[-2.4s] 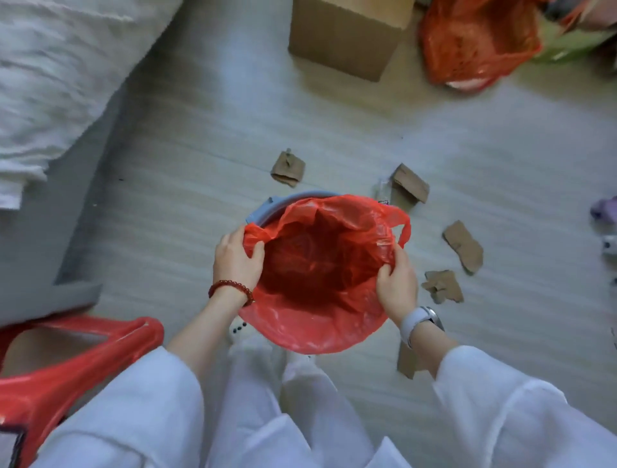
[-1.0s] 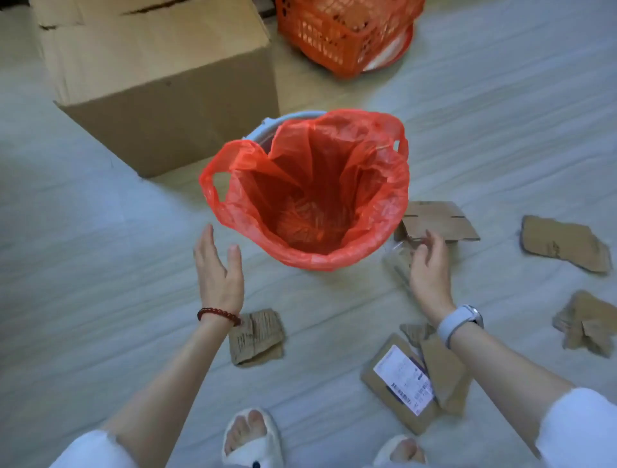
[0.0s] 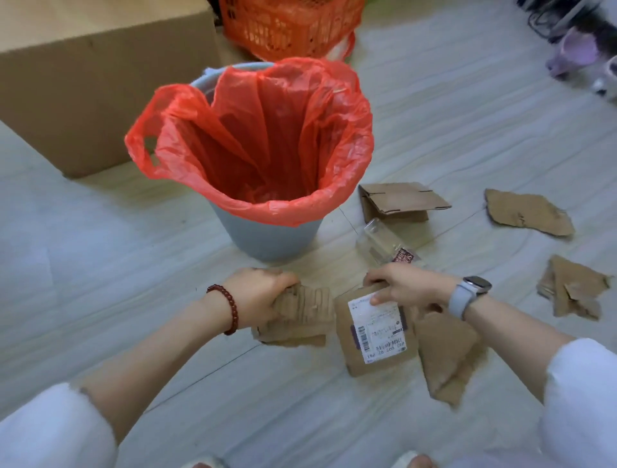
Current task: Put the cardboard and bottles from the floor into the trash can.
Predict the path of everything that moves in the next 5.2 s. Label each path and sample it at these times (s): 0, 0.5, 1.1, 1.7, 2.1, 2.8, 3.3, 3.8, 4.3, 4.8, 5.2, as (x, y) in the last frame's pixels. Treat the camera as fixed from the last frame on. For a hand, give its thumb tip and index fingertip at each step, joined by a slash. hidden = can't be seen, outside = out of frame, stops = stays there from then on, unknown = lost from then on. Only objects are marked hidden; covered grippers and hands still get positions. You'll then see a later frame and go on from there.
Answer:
squarish corrugated cardboard scrap: (297, 315) (283, 99) (248, 180) (248, 180) (248, 180) hidden hidden hidden hidden hidden hidden
cardboard with white shipping label: (376, 328) (387, 105) (272, 192) (272, 192) (272, 192) hidden hidden hidden hidden hidden hidden
clear plastic bottle with purple cap: (389, 248) (389, 248) (389, 248) (383, 277) (466, 194) (245, 173) (304, 184) stops
large tapered cardboard piece: (449, 354) (449, 354) (449, 354) (443, 368) (489, 288) (295, 177) hidden hidden hidden hidden hidden
small corrugated cardboard scrap: (418, 308) (418, 308) (418, 308) (418, 308) (418, 308) (418, 308) (418, 308) (422, 291) (521, 211) outside (324, 65)
folded slotted cardboard piece: (402, 201) (402, 201) (402, 201) (402, 201) (402, 201) (402, 201) (402, 201) (417, 198) (443, 171) outside (268, 98)
left hand: (284, 296)/(299, 278) (269, 60)/(254, 16) (423, 227)/(429, 216) (392, 280)/(401, 261) (481, 218)/(462, 186) (264, 111)/(240, 96) (407, 204)/(408, 199) (391, 209)/(382, 223) (421, 166)/(422, 164) outside (244, 107)/(255, 107)
right hand: (369, 296)/(367, 290) (449, 50)/(432, 66) (451, 226)/(450, 215) (443, 344)/(457, 327) (497, 255)/(501, 259) (344, 73)/(345, 53) (427, 222)/(419, 216) (426, 298)/(427, 294) (508, 213)/(511, 208) (495, 34)/(507, 4) (333, 82)/(341, 38)

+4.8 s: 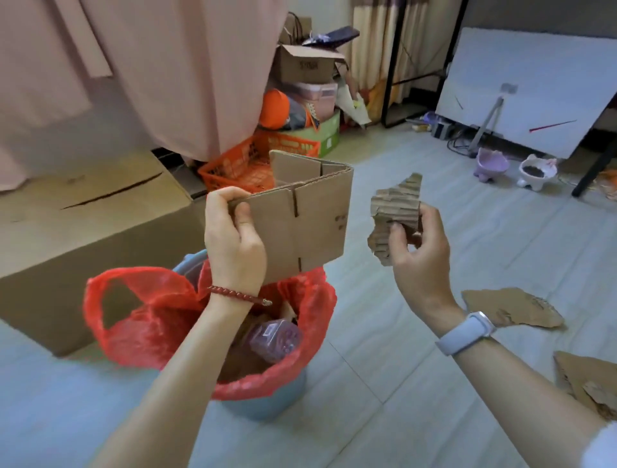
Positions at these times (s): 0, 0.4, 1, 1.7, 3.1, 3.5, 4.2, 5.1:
small corrugated cardboard scrap: (395, 218) (260, 266) hidden hidden hidden hidden hidden hidden
folded slotted cardboard piece: (294, 220) (230, 290) (222, 309) hidden hidden hidden hidden hidden
ragged layered cardboard piece: (590, 382) (590, 382) (590, 382) (590, 382) outside (520, 327) (236, 324) (242, 338)
plain notched cardboard piece: outside outside outside outside outside outside (284, 234) (242, 280)
left hand: (236, 205)/(243, 195) (209, 297)/(219, 295) (304, 281)/(309, 269) (575, 425)/(562, 397) outside (537, 301)/(520, 292) (229, 279)/(232, 258) (208, 288)/(204, 276)
right hand: (390, 222)/(390, 204) (282, 261)/(283, 230) (355, 277)/(343, 270) outside outside outside (321, 202)/(308, 191) (275, 267)/(265, 271)

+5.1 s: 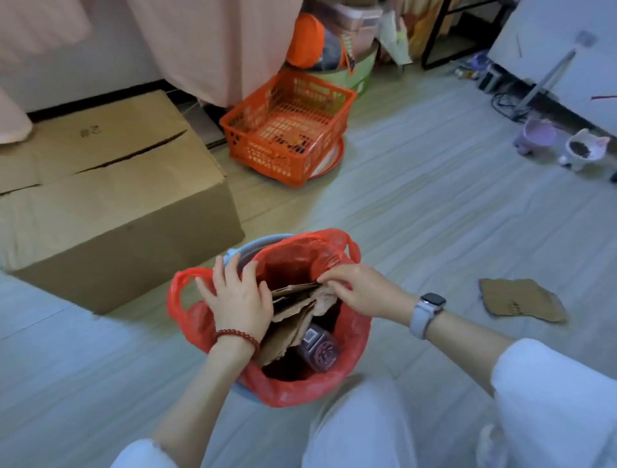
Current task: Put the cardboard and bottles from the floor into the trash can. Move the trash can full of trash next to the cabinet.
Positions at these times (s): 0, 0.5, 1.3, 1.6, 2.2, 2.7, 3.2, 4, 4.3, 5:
blue trash can with red bag: (284, 318) (284, 318) (284, 318) (284, 318) (284, 318) (284, 318) (284, 311) outside hidden hidden
oblong cardboard piece printed AM: (522, 299) (523, 298) (451, 282) (393, 207) (284, 266) (272, 276) outside stops
plain notched cardboard piece: (294, 291) hidden hidden hidden (276, 305) (276, 305) (276, 305) hidden hidden hidden
left hand: (257, 292)/(251, 277) (443, 289)/(439, 268) (419, 261)/(413, 248) (349, 216)/(344, 202) (233, 297)/(209, 272) (224, 299)/(202, 277) (220, 284)/(202, 267) unknown
right hand: (326, 281)/(314, 279) (504, 295)/(497, 297) (455, 250)/(453, 249) (439, 178)/(446, 188) (312, 258)/(305, 249) (304, 277)/(280, 260) (338, 270)/(331, 235) outside/(519, 245) unknown

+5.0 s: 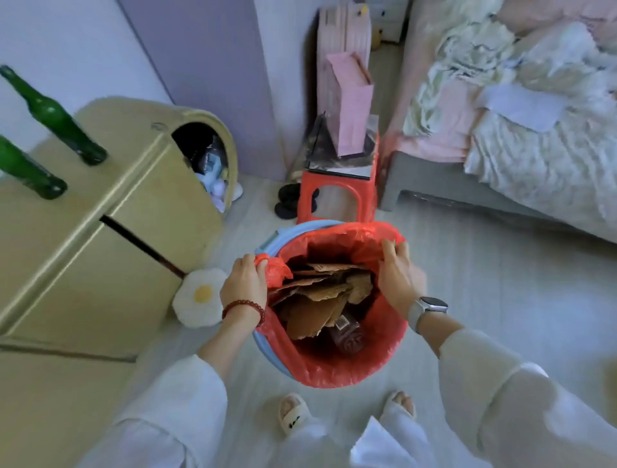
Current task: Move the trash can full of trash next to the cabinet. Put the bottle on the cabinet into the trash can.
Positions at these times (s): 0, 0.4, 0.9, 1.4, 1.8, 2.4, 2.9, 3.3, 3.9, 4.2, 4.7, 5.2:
blue trash can with red bag: (330, 304) (246, 283) (236, 203) (246, 222) stops
green glass beer bottle: (24, 169) (24, 169) (24, 169) (24, 169) (24, 169) (24, 169) (9, 161) (40, 144) (201, 189) (212, 207) (217, 204) (227, 213)
green glass beer bottle: (56, 118) (56, 118) (56, 118) (56, 118) (56, 118) (56, 118) (56, 120) (91, 101) (228, 166) (231, 176) (238, 195) (237, 188)
left hand: (264, 257)/(252, 260) (167, 258)/(167, 267) (184, 199)/(182, 204) (214, 224)/(208, 224) (219, 226)/(208, 225) (132, 151)/(133, 153) outside (10, 107)/(1, 112) (197, 171)/(193, 171) (211, 194)/(205, 195) (217, 194)/(214, 198) (232, 210)/(226, 210)
right hand: (388, 265)/(386, 240) (282, 230)/(265, 202) (254, 168)/(243, 157) (262, 198)/(252, 190) (260, 204)/(252, 195) (158, 133)/(155, 139) (10, 90)/(19, 88) (54, 64)/(69, 67) (220, 154)/(226, 151) (230, 171)/(230, 165) (240, 197)/(235, 188) (240, 189)/(237, 181)

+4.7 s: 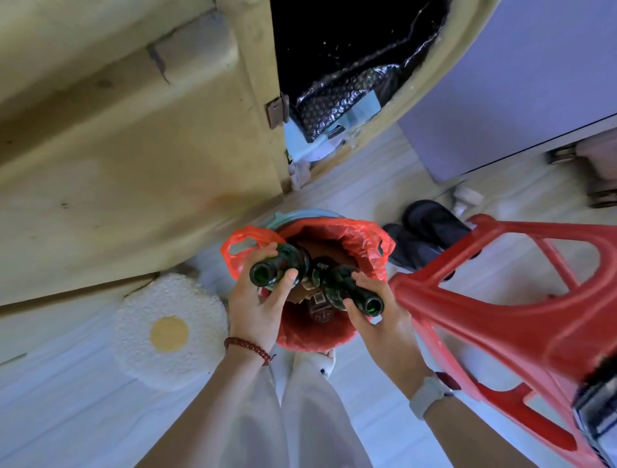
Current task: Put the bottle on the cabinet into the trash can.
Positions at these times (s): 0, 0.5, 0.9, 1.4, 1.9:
green glass beer bottle: (281, 267) (293, 266) (289, 280) (297, 290) (297, 290)
green glass beer bottle: (342, 286) (356, 274) (333, 274) (336, 288) (336, 288)
left hand: (296, 270)/(282, 253) (306, 278)/(297, 259) (295, 336)/(290, 303) (300, 341)/(302, 299) (167, 265)/(194, 221)
right hand: (344, 302)/(351, 278) (361, 286)/(371, 266) (338, 311)/(337, 286) (336, 335)/(339, 294) (270, 235)/(262, 234)

